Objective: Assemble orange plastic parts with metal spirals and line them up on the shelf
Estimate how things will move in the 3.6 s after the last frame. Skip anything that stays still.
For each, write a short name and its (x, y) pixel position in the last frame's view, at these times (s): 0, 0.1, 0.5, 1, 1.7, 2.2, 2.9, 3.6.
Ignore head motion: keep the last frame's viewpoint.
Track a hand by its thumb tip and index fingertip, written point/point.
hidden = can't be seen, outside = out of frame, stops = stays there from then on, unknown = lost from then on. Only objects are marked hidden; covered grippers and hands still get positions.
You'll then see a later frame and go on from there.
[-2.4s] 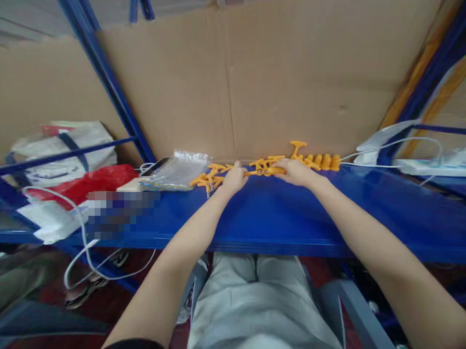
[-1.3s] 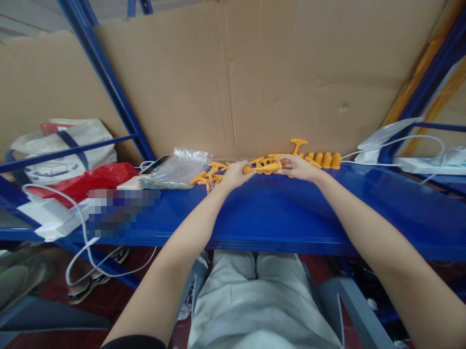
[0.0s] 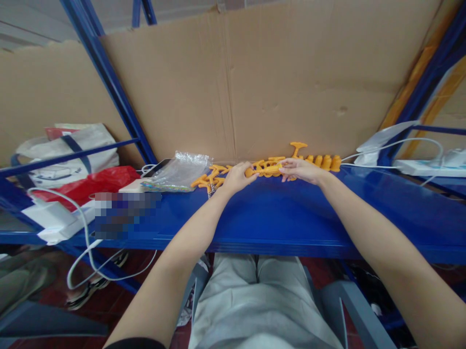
orange T-handle with metal spiral: (250, 172) (250, 171) (251, 171) (250, 171) (250, 172) (251, 172) (261, 164) (266, 164)
orange plastic corkscrew sleeve: (272, 170) (272, 169) (273, 169) (271, 169) (271, 170) (272, 170) (280, 162) (285, 159)
left hand: (255, 174)/(253, 171) (255, 174)/(253, 171) (256, 173)/(253, 171) (255, 173)/(252, 171) (255, 173)/(252, 171) (255, 174)/(253, 171) (239, 168)/(237, 160) (233, 177)/(237, 172)
right hand: (275, 168)/(274, 168) (274, 163)/(277, 174) (277, 157)/(275, 176) (274, 170)/(270, 167) (273, 163)/(276, 174) (274, 161)/(277, 174) (284, 155)/(283, 159) (287, 151)/(289, 156)

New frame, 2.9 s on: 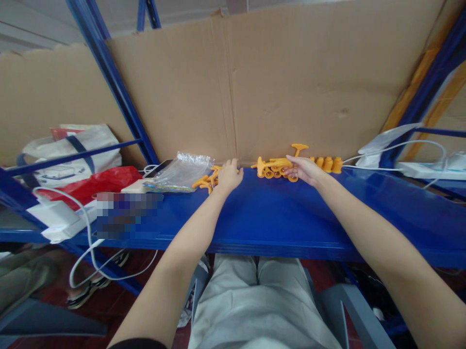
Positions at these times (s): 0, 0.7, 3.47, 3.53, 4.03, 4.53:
orange T-handle with metal spiral: hidden (232, 178) (245, 176) stops
left hand: (240, 169)/(239, 162) (235, 178)/(239, 174) (249, 178)/(252, 176) stops
right hand: (286, 157)/(285, 161) (288, 153)/(291, 158) (319, 164)/(317, 151) (318, 163)/(316, 150) (306, 158)/(306, 148) (305, 163)/(303, 161)

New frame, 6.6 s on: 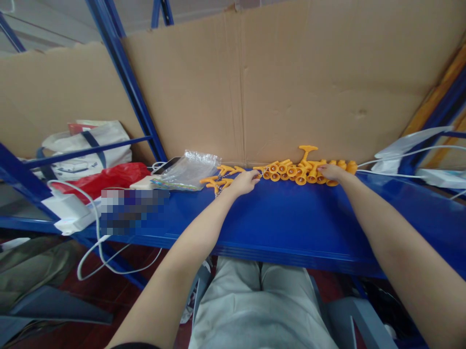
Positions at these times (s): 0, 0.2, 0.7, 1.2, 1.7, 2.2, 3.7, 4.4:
orange plastic corkscrew sleeve: (331, 181) (331, 181) (338, 184) (337, 182) (342, 169) (297, 173) (282, 174) (282, 173)
right hand: (319, 168)/(315, 170) (321, 167)/(323, 171) (327, 171)/(329, 178) (334, 185)/(344, 186) (333, 178)/(338, 177) (297, 178)/(295, 172) (287, 180)/(285, 170) (285, 179)/(284, 168)

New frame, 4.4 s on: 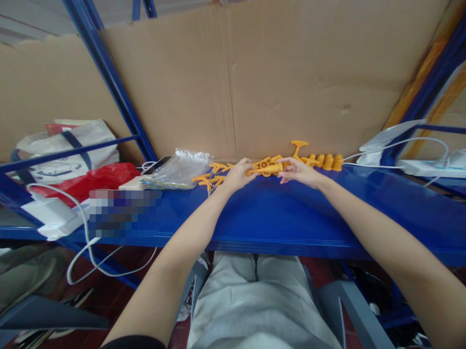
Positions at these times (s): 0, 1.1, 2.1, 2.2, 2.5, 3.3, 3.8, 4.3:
orange T-handle with metal spiral: (251, 172) (254, 171) (254, 171) (254, 171) (255, 171) (272, 149) (279, 148) (285, 152)
orange plastic corkscrew sleeve: (273, 169) (275, 171) (275, 170) (275, 170) (275, 170) (290, 151) (288, 153) (292, 157)
left hand: (256, 173)/(254, 173) (258, 173)/(257, 171) (258, 173)/(257, 172) (259, 173)/(257, 172) (257, 173)/(256, 172) (239, 169)/(242, 164) (231, 181)/(235, 179) (234, 180)/(241, 178)
right hand: (277, 174)/(275, 164) (278, 160)/(278, 178) (277, 160)/(277, 175) (277, 160)/(278, 176) (277, 163)/(274, 175) (291, 152)/(294, 146) (285, 157)/(283, 148) (292, 159)/(291, 153)

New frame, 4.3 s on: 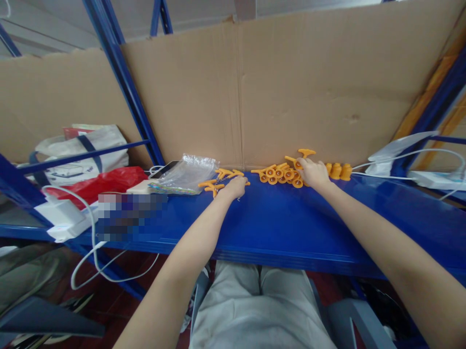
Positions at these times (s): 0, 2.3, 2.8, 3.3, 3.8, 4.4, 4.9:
orange plastic corkscrew sleeve: hidden (329, 167) (327, 159) (325, 187) (314, 186) (311, 185) (301, 185)
right hand: (299, 167)/(297, 161) (327, 168)/(325, 170) (329, 155)/(334, 152) (327, 181)/(326, 185) (311, 185)/(315, 181) (304, 186)/(311, 181) (295, 187)/(303, 180)

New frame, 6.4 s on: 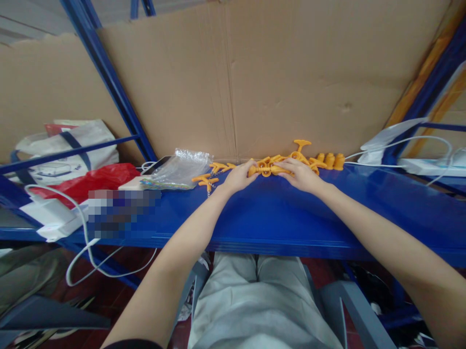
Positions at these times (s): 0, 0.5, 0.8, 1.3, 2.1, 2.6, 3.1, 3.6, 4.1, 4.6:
orange T-handle with metal spiral: (254, 170) (253, 171) (253, 171) (252, 170) (254, 172) (253, 171) (254, 170) (255, 171) (255, 171) (263, 165)
orange plastic corkscrew sleeve: (280, 170) (279, 171) (276, 171) (275, 170) (278, 170) (277, 170) (279, 169) (279, 170) (278, 169) (287, 160)
left hand: (256, 174)/(257, 168) (257, 173)/(254, 168) (258, 173)/(253, 168) (258, 171)/(253, 168) (260, 174)/(255, 168) (260, 173)/(253, 169) (260, 173)/(254, 168) (261, 173)/(256, 168) (261, 173)/(256, 168) (251, 168)/(250, 159)
right hand: (278, 173)/(269, 166) (280, 175)/(276, 164) (280, 167)/(277, 168) (278, 170)/(283, 171) (279, 165)/(284, 173) (278, 168)/(281, 170) (281, 158)/(281, 174) (281, 158)/(281, 174) (278, 163)/(283, 175) (289, 153)/(289, 158)

